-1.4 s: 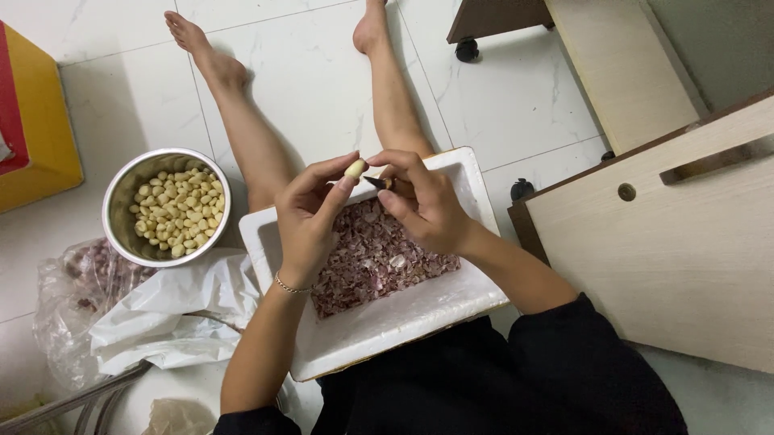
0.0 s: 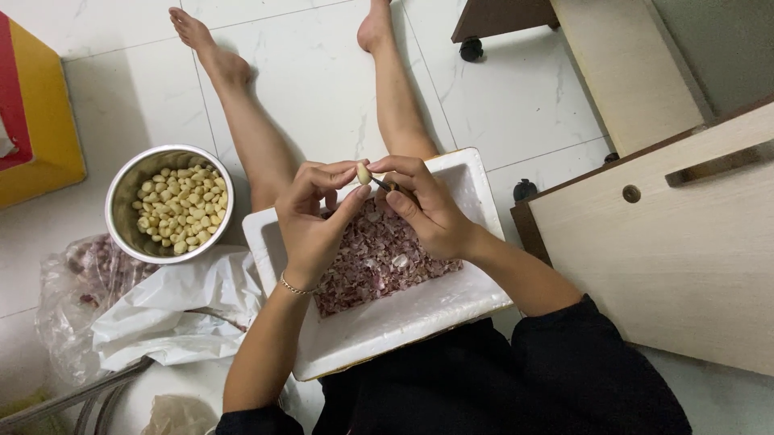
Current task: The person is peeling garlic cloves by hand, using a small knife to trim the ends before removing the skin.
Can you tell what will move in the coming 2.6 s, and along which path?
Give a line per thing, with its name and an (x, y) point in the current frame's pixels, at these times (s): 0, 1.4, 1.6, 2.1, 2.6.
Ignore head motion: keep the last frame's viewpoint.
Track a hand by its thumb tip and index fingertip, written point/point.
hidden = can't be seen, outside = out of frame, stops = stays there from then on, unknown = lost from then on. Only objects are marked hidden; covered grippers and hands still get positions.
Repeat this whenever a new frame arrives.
left hand: (368, 186)/(356, 181) (369, 187)/(355, 185) (370, 186)/(356, 182) (365, 186)/(348, 164) (362, 187)/(353, 171)

